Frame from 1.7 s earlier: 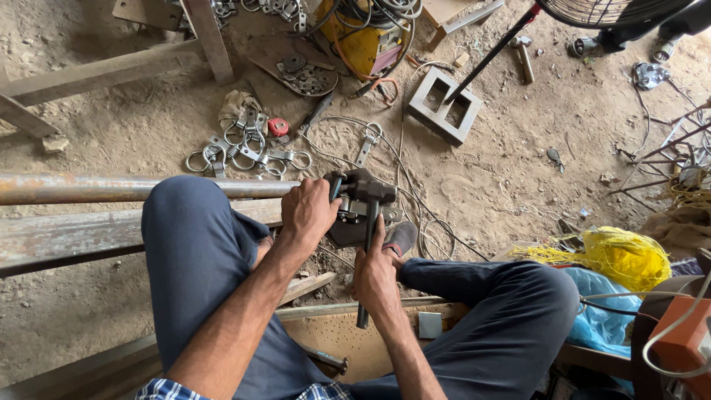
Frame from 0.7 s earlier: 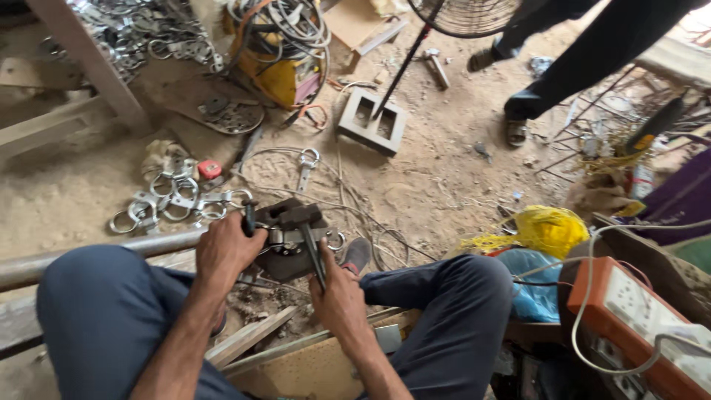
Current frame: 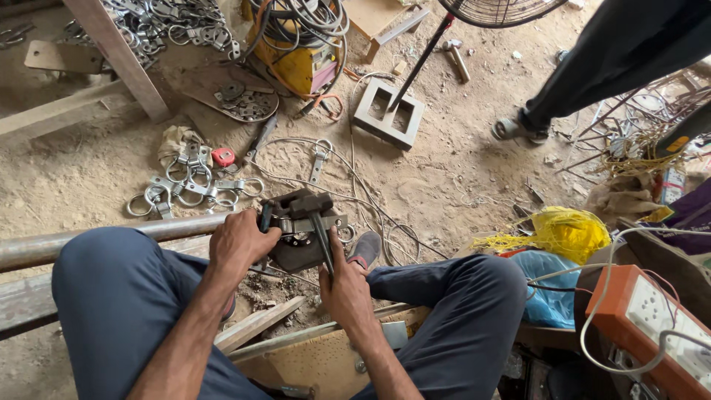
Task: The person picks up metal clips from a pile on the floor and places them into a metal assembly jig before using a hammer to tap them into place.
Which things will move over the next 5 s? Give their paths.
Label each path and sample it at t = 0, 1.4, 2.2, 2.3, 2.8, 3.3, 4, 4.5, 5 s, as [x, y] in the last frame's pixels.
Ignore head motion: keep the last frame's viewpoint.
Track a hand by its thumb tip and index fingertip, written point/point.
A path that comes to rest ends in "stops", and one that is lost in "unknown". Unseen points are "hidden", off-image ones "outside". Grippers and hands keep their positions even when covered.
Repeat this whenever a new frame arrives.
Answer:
small sledge hammer with dark handle: [321, 236] [316, 233] [316, 234] [317, 233] [316, 233] [316, 234] [391, 264] [391, 258] [377, 255]
steel punch: [265, 217] [267, 217] [267, 218] [267, 218] [269, 216] [268, 218] [296, 190] [309, 201] [321, 209]
metal strap clip with ring: [292, 227] [290, 227] [291, 227] [292, 228] [291, 227] [292, 229] [270, 227] stops
left hand: [273, 231]/[256, 232] [275, 237]/[257, 227] [276, 237]/[256, 225] [275, 237]/[256, 226] [276, 237]/[256, 226] [278, 238]/[254, 224] [312, 202]/[307, 195] [324, 209]/[319, 198] [330, 219]/[328, 202]
right hand: [324, 268]/[341, 229] [316, 269]/[334, 227] [318, 272]/[336, 229] [318, 271]/[336, 229] [317, 271]/[336, 228] [323, 267]/[329, 236] [381, 287]/[383, 268] [375, 284]/[382, 267] [379, 274]/[367, 274]

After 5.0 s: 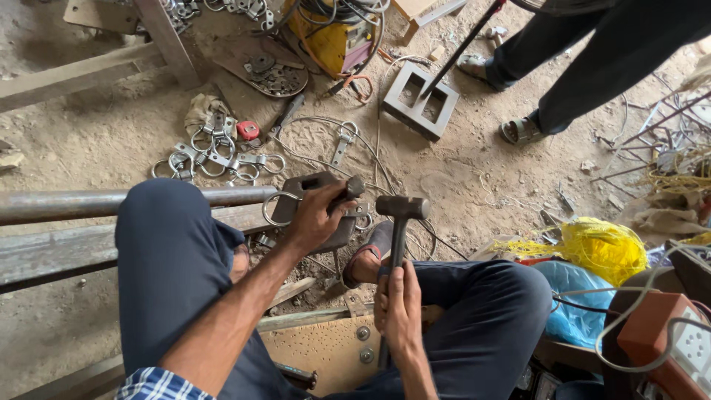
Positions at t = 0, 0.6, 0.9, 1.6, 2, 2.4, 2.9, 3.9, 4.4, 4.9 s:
small sledge hammer with dark handle: [398, 247] [443, 183] [388, 201] [415, 280] [415, 276] [391, 222] [423, 210] [400, 290] stops
steel punch: [345, 194] [352, 198] [355, 183] [331, 183] [344, 189] [348, 189] [349, 194] [251, 160] [236, 186] [251, 169]
metal strap clip with ring: [295, 208] [295, 208] [295, 208] [295, 208] [295, 208] [295, 208] [295, 208] [295, 208] [304, 212] [307, 218]
left hand: [354, 205]/[353, 188] [355, 204]/[354, 189] [354, 201]/[356, 188] [343, 191]/[347, 183] [349, 199]/[352, 187] [351, 197]/[355, 190] [351, 198]/[355, 191] [279, 176]/[251, 168] [273, 197]/[249, 200] [259, 174]/[261, 187]
right hand: [399, 267]/[385, 264] [438, 234]/[431, 233] [387, 234]/[388, 237] [414, 301]/[397, 316] [411, 295]/[396, 310] [387, 256]/[392, 260] [412, 231]/[404, 230] [399, 299]/[388, 316] [401, 293]/[390, 309] [407, 296]/[388, 313]

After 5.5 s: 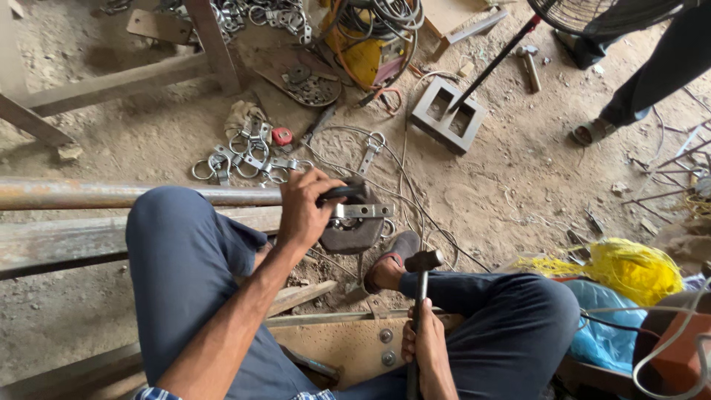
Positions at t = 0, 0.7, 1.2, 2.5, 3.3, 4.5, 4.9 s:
small sledge hammer with dark handle: [420, 296] [418, 296] [417, 299] [426, 264] [415, 245] [411, 303] [410, 304]
steel punch: [340, 193] [353, 181] [343, 202] [378, 210] [380, 201] [341, 180] [350, 189]
left hand: [346, 198]/[343, 187] [352, 192]/[352, 187] [362, 209]/[359, 200] [384, 217]/[385, 209] [378, 220]/[376, 209] [359, 189]/[357, 185] [365, 197]/[364, 187]
right hand: [428, 299]/[408, 315] [427, 299]/[407, 316] [425, 300]/[404, 317] [423, 286]/[411, 301] [405, 272]/[410, 269] [415, 305]/[400, 322] [415, 307]/[400, 321]

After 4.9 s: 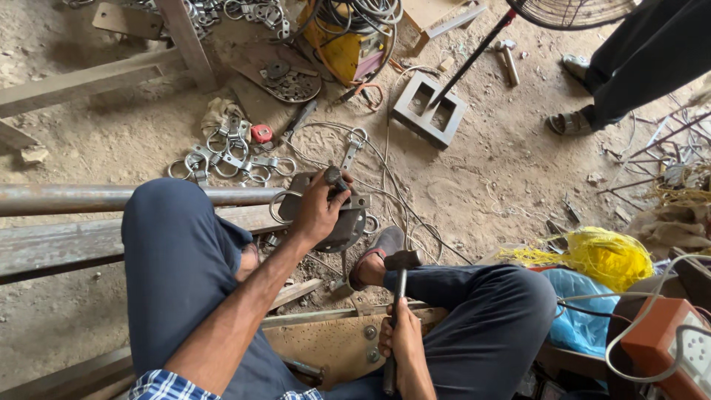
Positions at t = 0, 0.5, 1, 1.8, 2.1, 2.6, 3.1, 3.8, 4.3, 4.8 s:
small sledge hammer with dark handle: [398, 296] [398, 298] [406, 242] [394, 206] [410, 270] [390, 243] [390, 231] [390, 237] stops
steel punch: [334, 183] [342, 185] [349, 188] [348, 186] [328, 168] [248, 187] [281, 182] [257, 180] [261, 186] [267, 189]
metal strap clip with ring: [311, 204] [311, 204] [311, 204] [311, 204] [311, 204] [311, 204] [311, 204] [311, 204] [332, 207] [329, 209]
left hand: [350, 191]/[348, 181] [356, 194]/[355, 181] [359, 196]/[351, 194] [352, 194]/[342, 188] [341, 177]/[338, 178] [246, 177]/[255, 181] [280, 183]/[290, 192] [259, 181]/[275, 182] [283, 199]/[277, 205] [293, 207]/[281, 209]
right hand: [403, 298]/[388, 313] [402, 301]/[387, 316] [408, 268]/[397, 286] [387, 236]/[385, 249] [409, 291]/[396, 309] [352, 253]/[372, 249] [352, 236]/[369, 232] [357, 237]/[372, 237] [358, 237]/[376, 245] [360, 239]/[378, 250]

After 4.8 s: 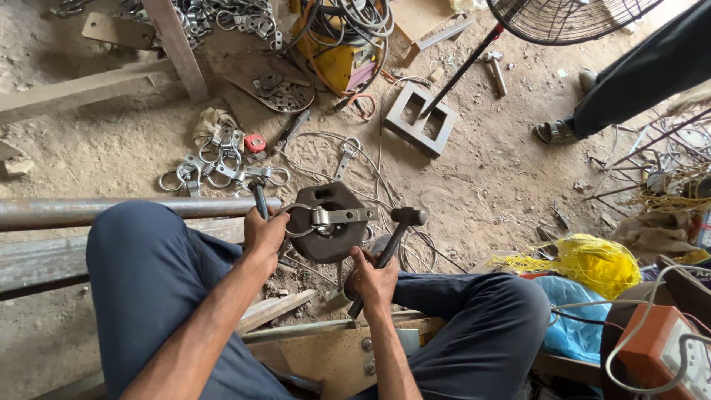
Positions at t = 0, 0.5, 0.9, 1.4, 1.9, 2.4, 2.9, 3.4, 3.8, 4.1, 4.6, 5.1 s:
small sledge hammer with dark handle: [390, 249] [389, 251] [387, 252] [385, 250] [387, 251] [383, 252] [384, 252] [384, 251] [381, 251] [383, 252] [384, 250] [414, 245]
steel punch: [260, 199] [262, 199] [264, 193] [245, 177] [277, 191] [280, 190] [282, 191] [285, 184] [313, 192] [331, 195] [345, 196] [351, 203]
left hand: [287, 217]/[275, 218] [286, 220]/[276, 217] [280, 213]/[274, 210] [252, 181]/[260, 192] [290, 187]/[291, 186] [292, 187]/[296, 186] [295, 190]/[298, 187] [298, 187]/[299, 188] [329, 198]/[329, 190] [347, 202]/[348, 197] [359, 205]/[359, 195] [362, 210]/[362, 198]
right hand: [355, 248]/[374, 259] [356, 249]/[375, 258] [354, 249]/[371, 259] [350, 248]/[369, 259] [350, 250]/[369, 259] [350, 252]/[368, 265] [351, 252]/[369, 265] [351, 249]/[369, 262] [349, 248]/[367, 260] [350, 248]/[367, 260] [351, 247]/[371, 259] [395, 250]/[391, 263]

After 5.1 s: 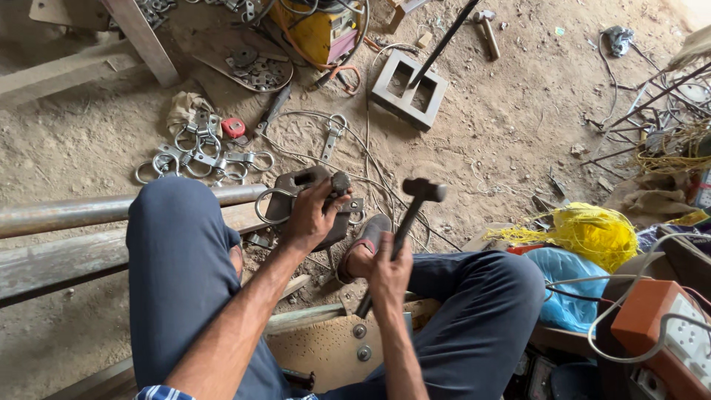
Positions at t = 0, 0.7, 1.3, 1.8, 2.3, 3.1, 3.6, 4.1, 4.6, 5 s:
small sledge hammer with dark handle: [404, 228] [373, 217] [399, 216] [414, 286] [403, 277] [531, 202] [413, 265] [416, 276] [406, 268] [369, 239]
steel punch: [336, 189] [341, 191] [334, 195] [319, 175] [333, 182] [340, 182] [320, 176] [322, 199] [325, 202] [344, 197]
left hand: [348, 196]/[347, 182] [348, 199]/[343, 186] [342, 197]/[343, 189] [331, 182]/[333, 178] [340, 190]/[342, 185] [342, 189]/[342, 181] [333, 181]/[335, 180] [338, 205]/[342, 192] stops
right hand: [385, 235]/[382, 247] [375, 249]/[380, 264] [396, 245]/[391, 249] [415, 302]/[398, 314] [404, 292]/[388, 310] [377, 219]/[379, 229] [416, 285]/[397, 298] [418, 292]/[399, 306] [404, 285]/[391, 304] [363, 272]/[371, 268]

